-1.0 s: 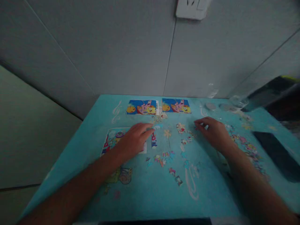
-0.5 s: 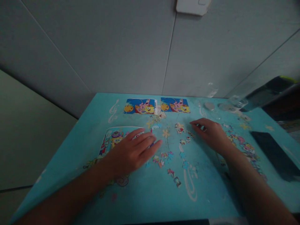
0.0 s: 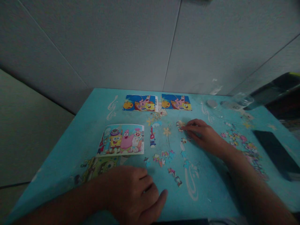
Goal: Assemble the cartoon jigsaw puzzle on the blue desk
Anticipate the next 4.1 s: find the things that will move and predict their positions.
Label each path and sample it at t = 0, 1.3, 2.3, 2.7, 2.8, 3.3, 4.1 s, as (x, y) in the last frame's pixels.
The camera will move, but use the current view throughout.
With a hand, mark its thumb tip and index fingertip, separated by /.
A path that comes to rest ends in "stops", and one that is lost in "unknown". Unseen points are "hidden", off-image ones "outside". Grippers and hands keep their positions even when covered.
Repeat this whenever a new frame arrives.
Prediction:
light blue puzzle piece with purple patch: hidden (184, 143) (188, 128) (195, 127) stops
red and white puzzle piece: (181, 129) hidden (191, 143) stops
left hand: (156, 206)/(167, 195) (157, 197)/(162, 188) (159, 194)/(159, 189) (158, 192)/(161, 186) (157, 191)/(162, 183) (189, 149)/(193, 143) (187, 135)/(194, 129)
right hand: (189, 132)/(181, 129) (188, 146)/(183, 145) (193, 129)/(190, 129) (198, 126)/(197, 127) (198, 126)/(197, 129) (199, 126)/(197, 123) (196, 127)/(194, 124)

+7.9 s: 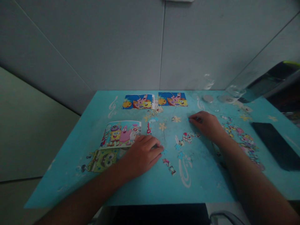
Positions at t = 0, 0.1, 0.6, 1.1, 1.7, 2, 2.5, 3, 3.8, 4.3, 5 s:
light blue puzzle piece: (164, 152) (164, 152) (165, 151) (164, 152) (165, 149) (166, 151) (172, 140) (184, 121) stops
left hand: (160, 153)/(165, 149) (160, 154)/(167, 149) (161, 155)/(166, 153) (164, 157)/(163, 154) (163, 154)/(163, 155) (162, 153)/(163, 153) (169, 139)/(171, 138) (186, 123)/(185, 116) (181, 126)/(185, 126) (182, 127)/(185, 127) (181, 127)/(187, 125)

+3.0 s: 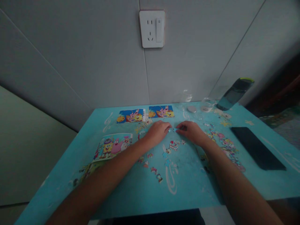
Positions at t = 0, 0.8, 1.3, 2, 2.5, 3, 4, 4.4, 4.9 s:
left hand: (173, 132)/(172, 126) (169, 135)/(173, 135) (169, 136)/(172, 136) (169, 136)/(174, 134) (168, 136)/(174, 135) (166, 136)/(174, 134) (170, 136)/(175, 135) stops

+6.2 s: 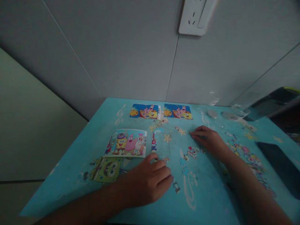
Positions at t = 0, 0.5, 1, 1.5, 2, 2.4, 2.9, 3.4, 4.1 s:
left hand: (169, 180)/(171, 179) (169, 183)/(168, 184) (171, 186)/(167, 188) (171, 187)/(168, 189) (171, 188)/(168, 191) (172, 191)/(168, 192) (173, 193)/(168, 194) stops

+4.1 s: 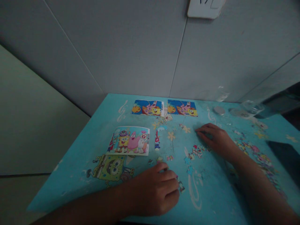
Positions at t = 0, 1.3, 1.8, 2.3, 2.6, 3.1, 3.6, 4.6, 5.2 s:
small multicolored puzzle piece: (181, 126) (181, 126) (181, 126) (181, 126) (182, 126) (216, 120) (202, 136) stops
left hand: (178, 194)/(172, 195) (178, 195)/(171, 197) (179, 197)/(172, 197) (178, 199)/(172, 199) (178, 200)/(173, 200) (179, 201)/(174, 200) (178, 197)/(176, 198) (178, 200)/(176, 200) (178, 205)/(176, 203)
right hand: (200, 134)/(195, 132) (199, 133)/(195, 132) (199, 133)/(195, 132) (189, 127)/(187, 125) (183, 126)/(183, 126) (215, 123)/(212, 120) (203, 138)/(200, 135) (203, 140)/(202, 137) (201, 138)/(202, 140)

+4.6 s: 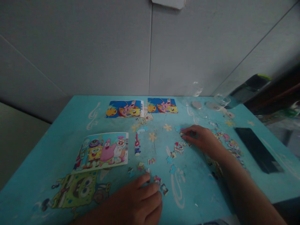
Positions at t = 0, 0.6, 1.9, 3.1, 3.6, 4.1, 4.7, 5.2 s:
small multicolored puzzle piece: (182, 134) (180, 133) (161, 158) stops
left hand: (161, 207)/(159, 206) (161, 212)/(159, 210) outside outside outside outside outside outside
right hand: (184, 136)/(182, 133) (182, 134)/(183, 136) (164, 162)/(161, 161) (196, 130)/(195, 129) (191, 143)/(189, 142) (191, 141)/(190, 140) (186, 147)/(185, 143) (187, 146)/(185, 143)

